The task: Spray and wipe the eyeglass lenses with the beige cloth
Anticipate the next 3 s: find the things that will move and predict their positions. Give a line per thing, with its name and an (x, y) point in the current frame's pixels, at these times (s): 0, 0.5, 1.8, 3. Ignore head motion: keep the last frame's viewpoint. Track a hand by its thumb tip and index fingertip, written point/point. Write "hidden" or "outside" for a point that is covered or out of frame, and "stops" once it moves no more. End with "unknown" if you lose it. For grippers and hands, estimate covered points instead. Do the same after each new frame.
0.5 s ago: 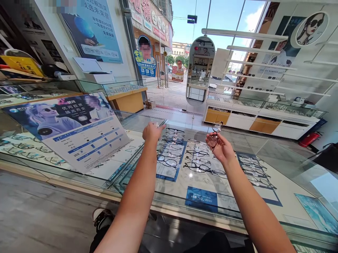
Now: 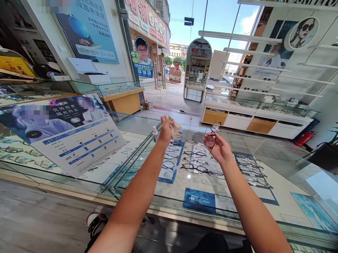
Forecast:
beige cloth: (174, 129) (198, 139) (203, 146) (205, 147)
left hand: (171, 119)/(170, 119) (203, 132)/(199, 132) (210, 140)/(207, 138) (214, 146)/(211, 146)

